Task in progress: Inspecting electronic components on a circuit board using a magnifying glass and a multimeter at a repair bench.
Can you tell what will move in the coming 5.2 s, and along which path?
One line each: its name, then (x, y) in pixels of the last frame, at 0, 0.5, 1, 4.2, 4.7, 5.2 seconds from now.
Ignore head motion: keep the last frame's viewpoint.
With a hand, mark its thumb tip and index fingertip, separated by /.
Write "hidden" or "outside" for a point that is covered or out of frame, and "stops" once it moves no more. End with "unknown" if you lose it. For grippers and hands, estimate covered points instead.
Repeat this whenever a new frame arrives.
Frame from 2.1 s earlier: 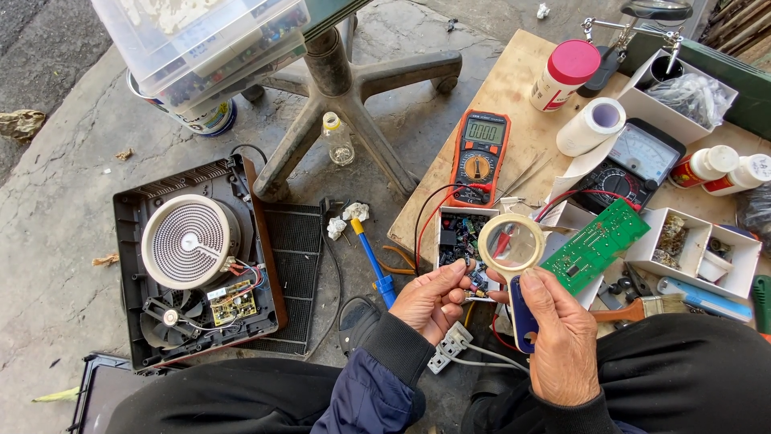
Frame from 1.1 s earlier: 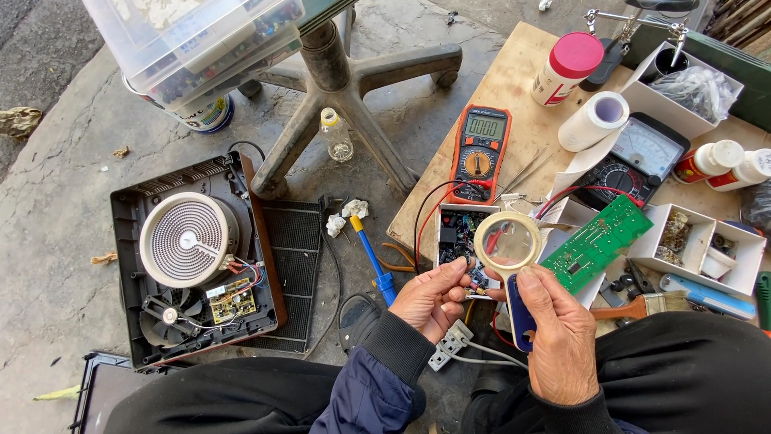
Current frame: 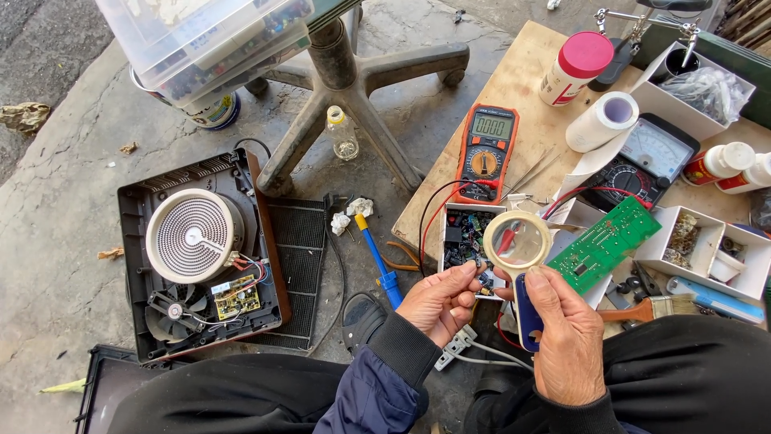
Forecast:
magnifying glass with cream rim and blue handle: (518, 262) (532, 251) (530, 250) hidden hidden hidden
small dark capacitor: (478, 266) (492, 283) (497, 291) hidden hidden hidden
left hand: (472, 265)/(478, 272) (484, 286)/(494, 291) (488, 295)/(495, 299) (472, 271)/(471, 272) (467, 270)/(465, 271) (459, 279)/(461, 290)
right hand: (532, 271)/(510, 261) (516, 272)/(515, 267) (501, 274)/(518, 270) unknown

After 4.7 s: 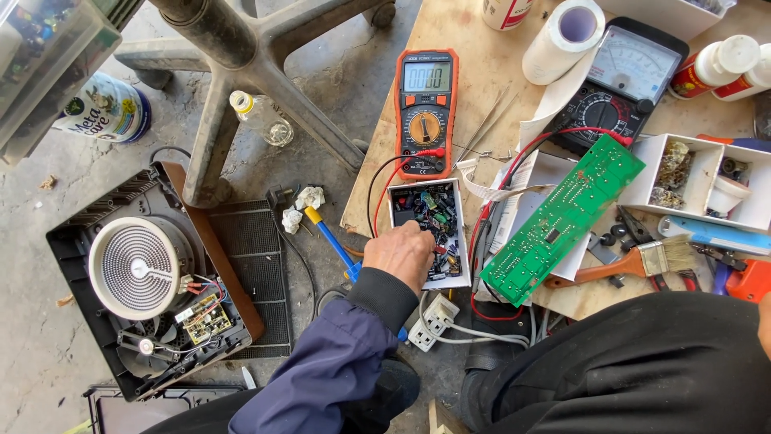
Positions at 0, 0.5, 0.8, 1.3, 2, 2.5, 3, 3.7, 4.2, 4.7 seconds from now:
magnifying glass with cream rim and blue handle: hidden hidden hidden (509, 287) (474, 285) (473, 281) (472, 282) (470, 283) (468, 287) (475, 288)
small black capacitor: hidden hidden hidden (434, 319) (425, 332) (427, 325) stops
left hand: (428, 255)/(425, 256) (425, 261)/(428, 273) (438, 261)/(432, 264) (428, 322)/(422, 318) (420, 339)/(417, 328) (416, 336)/(416, 318) (420, 337)/(421, 318) stops

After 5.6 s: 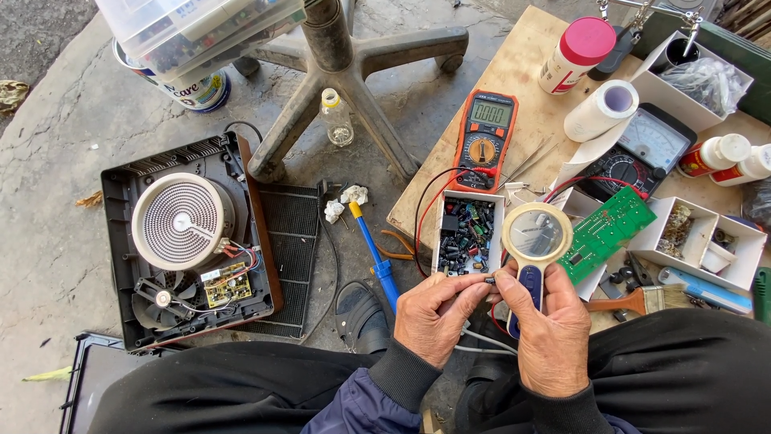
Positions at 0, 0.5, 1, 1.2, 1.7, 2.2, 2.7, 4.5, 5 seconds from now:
left hand: (482, 290)/(487, 278) (483, 291)/(488, 278) (484, 291)/(488, 278) (484, 291)/(488, 278) (485, 292)/(487, 282) (485, 292)/(486, 281) (484, 291)/(485, 281) (474, 216)/(466, 200) (480, 269)/(471, 268)

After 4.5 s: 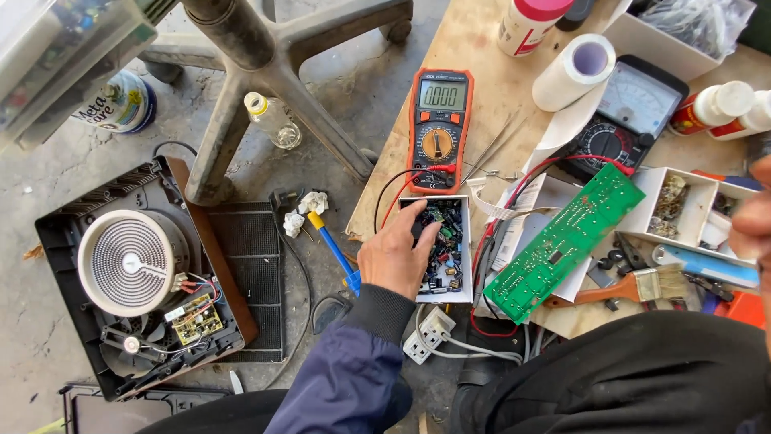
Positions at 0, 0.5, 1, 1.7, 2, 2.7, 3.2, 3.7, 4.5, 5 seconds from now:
magnifying glass with cream rim and blue handle: hidden hidden hidden (558, 329) (513, 343) (438, 362) (433, 361) (429, 361) (434, 355) (432, 353)
small dark green capacitor: hidden hidden hidden (417, 288) (415, 305) (422, 309) (423, 313) (431, 318) (437, 325) (437, 334)
left hand: (434, 227)/(422, 210) (452, 278)/(442, 278) (457, 273)/(445, 273) (412, 291)/(410, 277) (406, 313)/(415, 286) (409, 310)/(417, 287) (408, 304)/(420, 293) (411, 301)/(420, 291) (419, 314)/(421, 288) (424, 325)/(415, 281)

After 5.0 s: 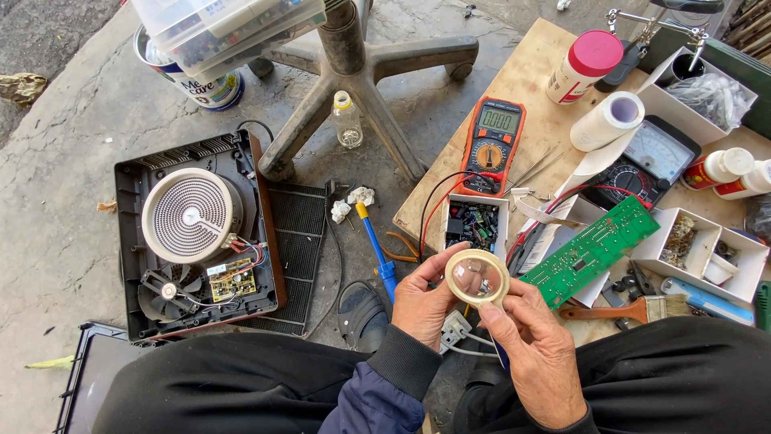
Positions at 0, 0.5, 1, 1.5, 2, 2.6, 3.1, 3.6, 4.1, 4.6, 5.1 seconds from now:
magnifying glass with cream rim and blue handle: (482, 295) (482, 296) (482, 296) (481, 297) outside outside outside outside outside outside outside
small dark green capacitor: (483, 287) (485, 287) (484, 287) (482, 286) hidden hidden hidden hidden (569, 174) stops
left hand: (476, 273)/(468, 246) (472, 272)/(468, 254) (472, 271)/(474, 258) (463, 268)/(464, 257) (469, 219)/(470, 227) (464, 226)/(470, 206) (539, 172)/(543, 164) (551, 150)/(561, 146) (464, 195)/(466, 197) (442, 264)/(443, 259) (455, 267)/(460, 261)
right hand: (486, 311)/(474, 310) (485, 313)/(474, 305) (485, 313)/(473, 303) (487, 312)/(476, 315) outside/(755, 164) outside/(738, 190) outside outside outside/(750, 208) outside/(749, 203) outside/(720, 213)

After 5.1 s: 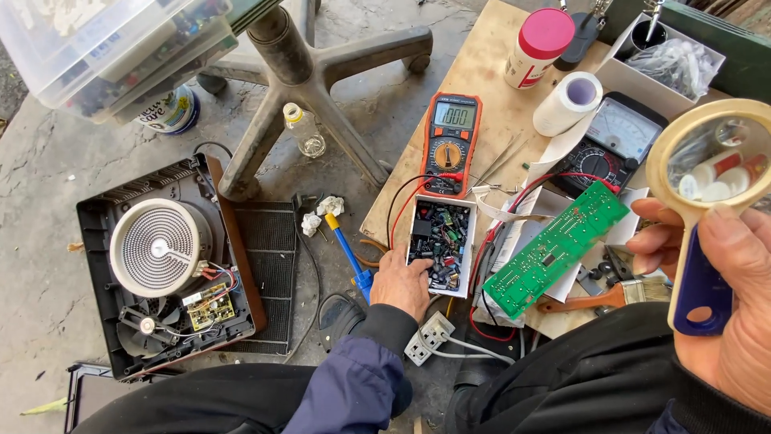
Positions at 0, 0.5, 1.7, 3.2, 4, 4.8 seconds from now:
magnifying glass with cream rim and blue handle: (711, 203) (682, 209) (694, 228) (675, 233) (656, 227) (654, 228)
left hand: (424, 271)/(431, 263) (418, 255)/(419, 254) (423, 259)/(427, 261) (429, 289)/(436, 277) (426, 279)/(417, 257) (420, 278)/(417, 261)
right hand: (712, 221)/(660, 207) (686, 231)/(638, 216) (699, 247)/(649, 228) (677, 251)/(635, 232) (665, 250)/(624, 232) (661, 251)/(619, 235)

